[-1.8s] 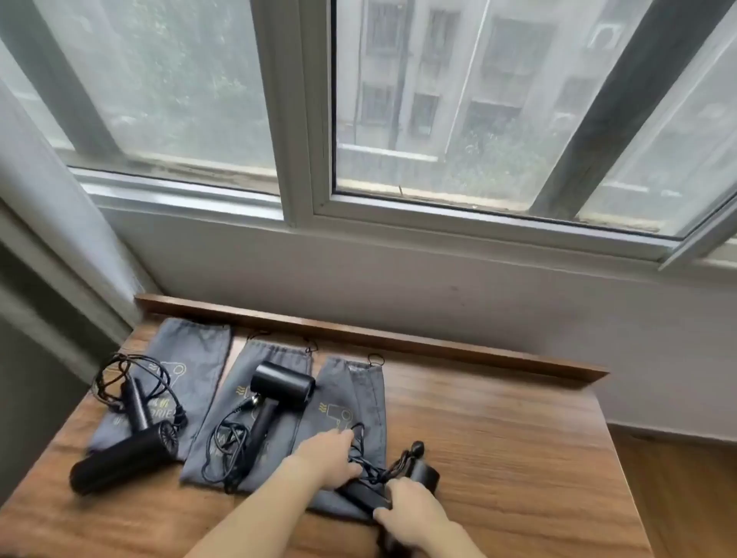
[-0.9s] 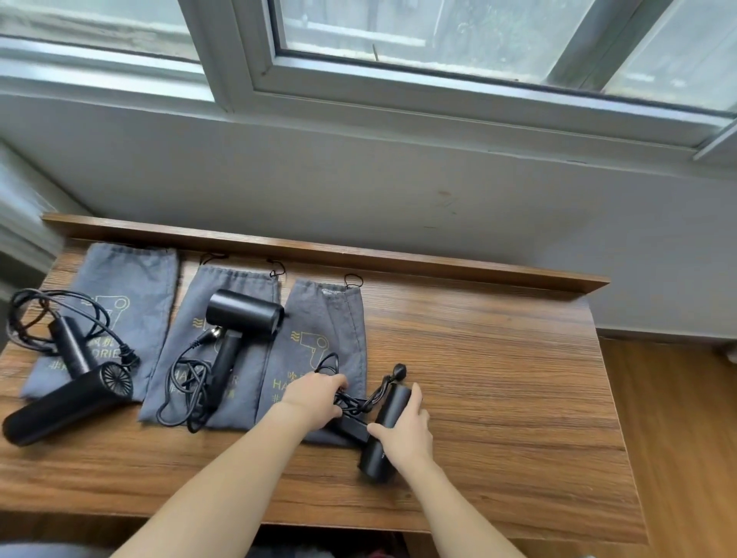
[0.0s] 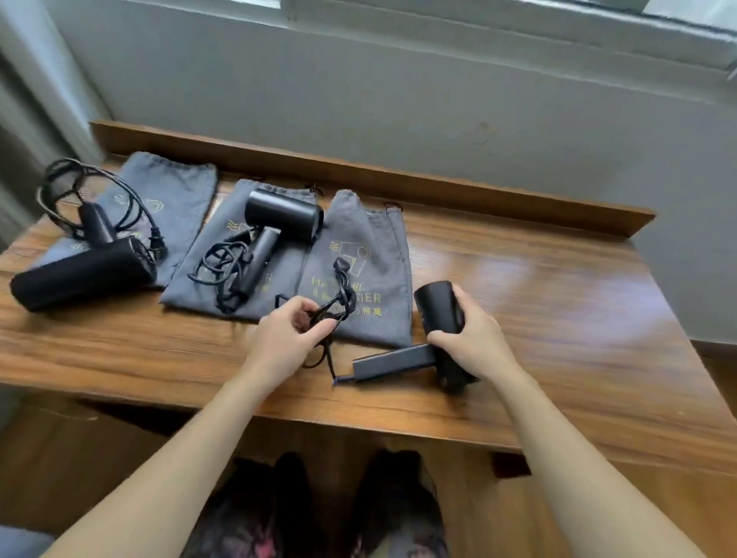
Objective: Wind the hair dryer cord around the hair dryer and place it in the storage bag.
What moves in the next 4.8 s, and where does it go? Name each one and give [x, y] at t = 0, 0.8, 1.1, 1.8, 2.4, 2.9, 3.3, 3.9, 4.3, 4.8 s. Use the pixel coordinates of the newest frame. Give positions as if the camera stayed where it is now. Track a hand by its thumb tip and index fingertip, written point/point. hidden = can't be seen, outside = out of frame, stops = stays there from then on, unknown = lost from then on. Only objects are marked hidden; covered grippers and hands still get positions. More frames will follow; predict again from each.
black folding hair dryer: [441, 334] [444, 368] [471, 425] stops
black hair dryer power cord: [333, 311] [330, 336] [335, 337] [353, 353] [362, 345] [366, 346] [367, 362] [377, 354] [380, 370] [373, 365]
left hand: [334, 323]/[321, 320] [320, 331]/[317, 321] [328, 335]/[320, 328] [338, 339]/[334, 343] [367, 350]/[359, 357] [378, 369]/[371, 368] [350, 333]/[327, 273] [355, 332]/[355, 331] [346, 325]/[352, 345] [336, 329]/[349, 323]
right hand: [430, 336]/[451, 285] [403, 357]/[411, 332] [346, 374]/[360, 343] [405, 361]/[399, 362] [363, 363]/[366, 363] [369, 354]/[374, 334] [378, 357]/[371, 363] [386, 343]/[408, 322] [388, 348]/[402, 343] [436, 322]/[410, 327]

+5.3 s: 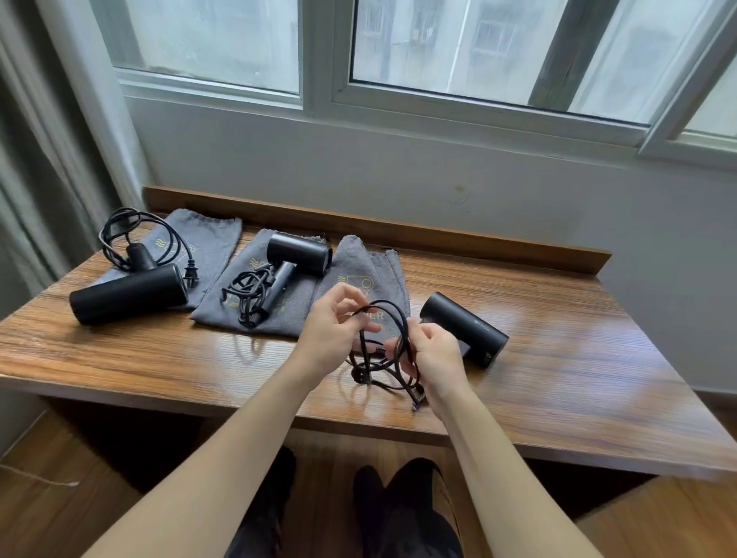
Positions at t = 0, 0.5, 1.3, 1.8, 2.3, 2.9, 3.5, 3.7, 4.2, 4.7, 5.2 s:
black hair dryer power cord: [383, 351] [375, 356] [381, 357] [376, 358] [382, 367] [390, 374] [389, 374] [389, 371] [368, 344] [388, 351] [389, 352]
left hand: [366, 314]/[367, 307] [368, 322]/[379, 322] [347, 321]/[351, 338] [361, 305]/[373, 309] [365, 296]/[375, 294] [369, 293]/[377, 295] [384, 321]/[387, 330] [366, 316]/[370, 317] [326, 297]/[336, 305] [367, 339]/[367, 327] [363, 360]/[367, 341]
right hand: [410, 317]/[392, 335] [384, 345]/[375, 327] [456, 313]/[441, 316] [438, 328]/[426, 330] [413, 352]/[407, 354] [398, 347]/[369, 359] [408, 350]/[389, 366] [412, 347]/[405, 352] [381, 378]/[387, 373] [440, 312]/[427, 321] [495, 294]/[475, 290]

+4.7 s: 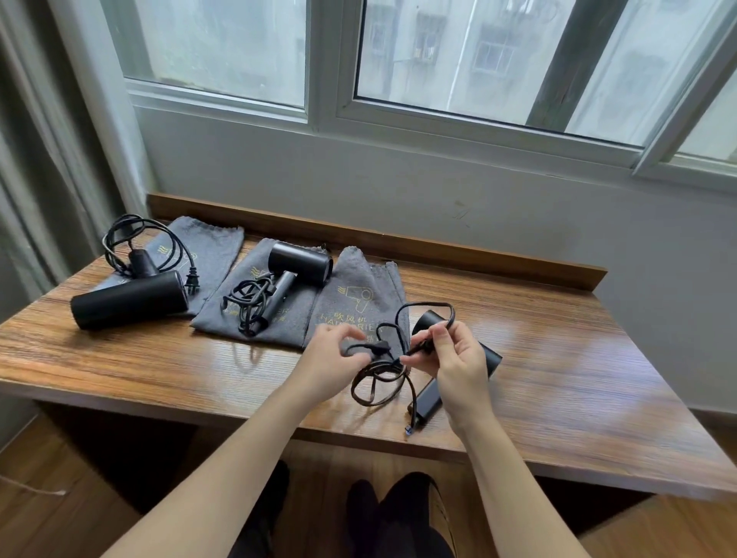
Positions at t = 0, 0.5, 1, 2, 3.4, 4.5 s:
black hair dryer power cord: [387, 362] [388, 364] [386, 359] [381, 363] [360, 379] [383, 350]
left hand: [367, 350]/[367, 339] [362, 371]/[367, 352] [375, 368]/[376, 346] [370, 356]/[373, 346] [371, 343]/[367, 332] [321, 368]/[295, 309]
right hand: [439, 325]/[427, 334] [494, 309]/[474, 304] [403, 340]/[411, 334] [448, 328]/[435, 331] [369, 448]/[362, 440] [408, 337]/[389, 332]

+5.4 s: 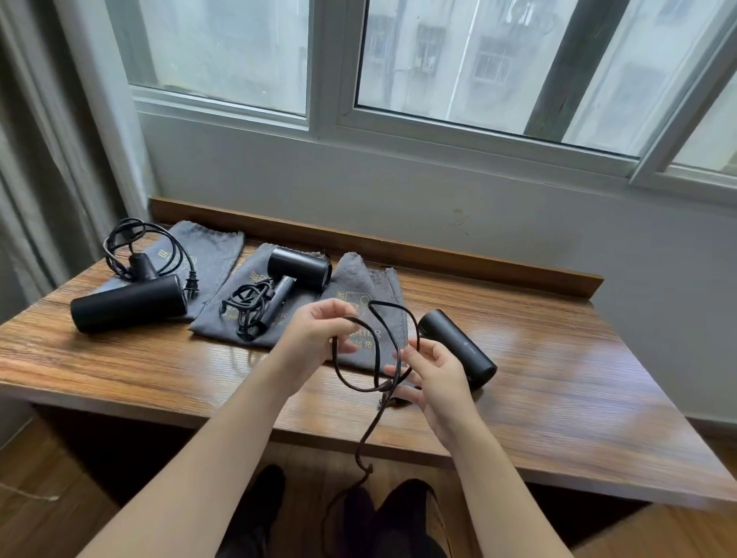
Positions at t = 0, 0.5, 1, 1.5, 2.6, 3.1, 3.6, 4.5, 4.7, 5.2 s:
black hair dryer power cord: [378, 368] [370, 375] [348, 370] [329, 366] [366, 359] [354, 347] [335, 332] [357, 363] [350, 368] [306, 374]
left hand: [361, 330]/[360, 324] [373, 319]/[379, 325] [352, 271]/[362, 299] [343, 326]/[332, 323] [369, 367]/[339, 363] [348, 342]/[354, 343] [331, 342]/[335, 323] [383, 353]/[385, 378] [378, 349]/[387, 359] [345, 297]/[342, 287]
right hand: [404, 347]/[404, 342] [384, 369]/[387, 352] [364, 381]/[361, 391] [353, 383]/[362, 382] [397, 333]/[398, 344] [400, 341]/[405, 355] [391, 351]/[393, 361] [398, 361]/[403, 371] [391, 383]/[396, 389] [408, 360]/[408, 370]

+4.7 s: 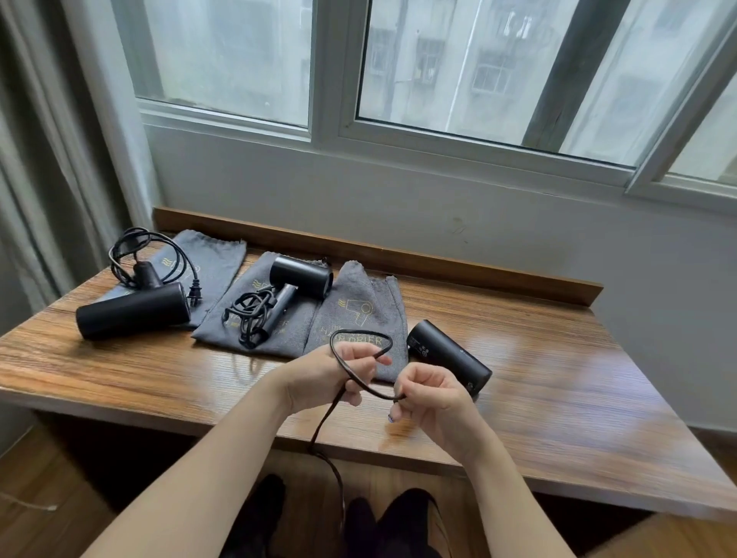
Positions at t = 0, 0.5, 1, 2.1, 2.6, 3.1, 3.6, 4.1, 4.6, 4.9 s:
black folding hair dryer: [449, 357] [449, 357] [449, 357] [418, 353] [412, 382] [410, 397] [454, 366] [471, 352] [434, 349] [429, 328]
black hair dryer power cord: [351, 375] [308, 381] [364, 405] [341, 400] [335, 414] [349, 411] [314, 393] [288, 395] [329, 401] [346, 398]
left hand: [379, 356]/[388, 366] [347, 305]/[344, 295] [387, 378]/[385, 365] [386, 318]/[388, 331] [400, 356]/[400, 335] [393, 348]/[393, 336] [365, 272]/[371, 304] [341, 297]/[338, 299] [352, 271]/[360, 296] [369, 304]/[375, 284]
right hand: [391, 390]/[397, 396] [408, 367]/[408, 378] [391, 352]/[386, 355] [399, 348]/[410, 340] [380, 367]/[385, 350] [415, 366]/[427, 368] [458, 356]/[448, 347] [465, 342]/[476, 328] [442, 353]/[420, 335] [428, 331]/[425, 305]

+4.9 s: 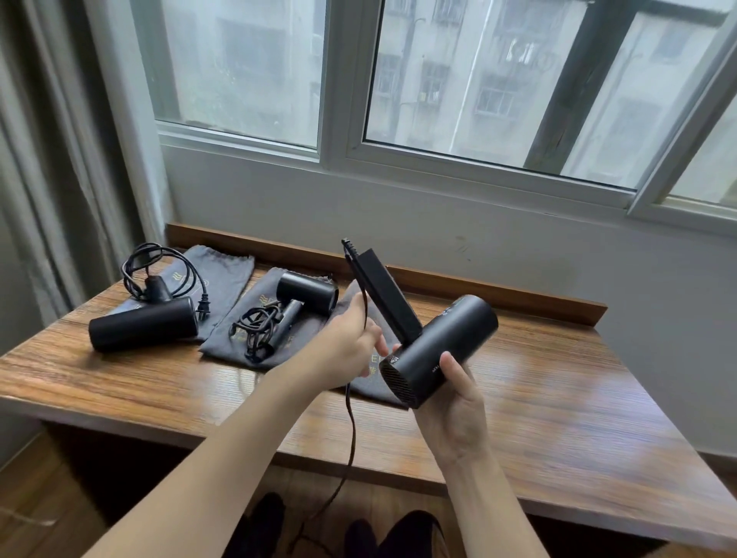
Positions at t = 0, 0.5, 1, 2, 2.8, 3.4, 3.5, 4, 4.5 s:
black folding hair dryer: [433, 347] [437, 349] [432, 355] [437, 361] [439, 360] [431, 361] [422, 359] [410, 352] [433, 336]
black hair dryer power cord: [350, 414] [343, 411] [327, 411] [324, 411] [353, 416] [325, 416] [340, 421] [359, 416] [341, 414]
left hand: [375, 321]/[380, 302] [390, 300]/[380, 287] [382, 313]/[380, 289] [365, 299]/[381, 284] [403, 335]/[415, 345] [386, 347]/[382, 360] [393, 349]/[387, 360] [414, 333]/[388, 324] [399, 329]/[372, 339]
right hand: [432, 350]/[429, 323] [426, 352]/[437, 315] [414, 368]/[427, 326] [461, 376]/[412, 355] [452, 348]/[408, 329] [403, 376]/[433, 308] [388, 371]/[426, 306] [397, 372]/[447, 303] [396, 355]/[456, 303]

